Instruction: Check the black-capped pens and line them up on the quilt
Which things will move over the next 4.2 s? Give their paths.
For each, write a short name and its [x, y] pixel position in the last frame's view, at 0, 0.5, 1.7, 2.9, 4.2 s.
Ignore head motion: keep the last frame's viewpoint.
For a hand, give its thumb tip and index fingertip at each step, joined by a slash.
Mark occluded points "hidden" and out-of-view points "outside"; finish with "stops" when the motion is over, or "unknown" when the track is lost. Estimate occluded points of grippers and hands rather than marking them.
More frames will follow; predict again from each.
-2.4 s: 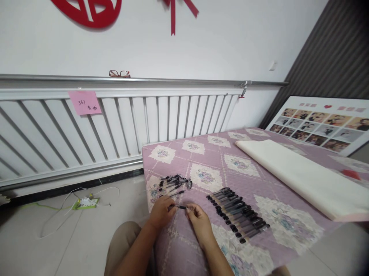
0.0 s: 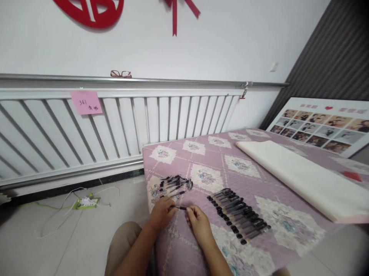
clear pen with black grip: [180, 208] [180, 207] [181, 208] [174, 196] [175, 200]
left hand: [175, 208]/[176, 209] [175, 207]/[176, 209] [175, 207]/[176, 208] [170, 200]/[171, 201] [173, 203]/[174, 204]
right hand: [187, 207]/[187, 213] [186, 207]/[186, 211] [186, 209]/[186, 210] [188, 207]/[186, 208] [196, 201]/[198, 199]

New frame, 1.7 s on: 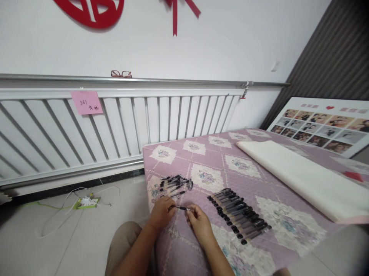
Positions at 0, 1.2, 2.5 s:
clear pen with black grip: [181, 208] [174, 196] [175, 200]
left hand: [175, 207]/[177, 208] [170, 200]/[171, 201] [173, 203]/[174, 204]
right hand: [187, 209]/[186, 210] [188, 207]/[186, 207] [196, 201]/[198, 199]

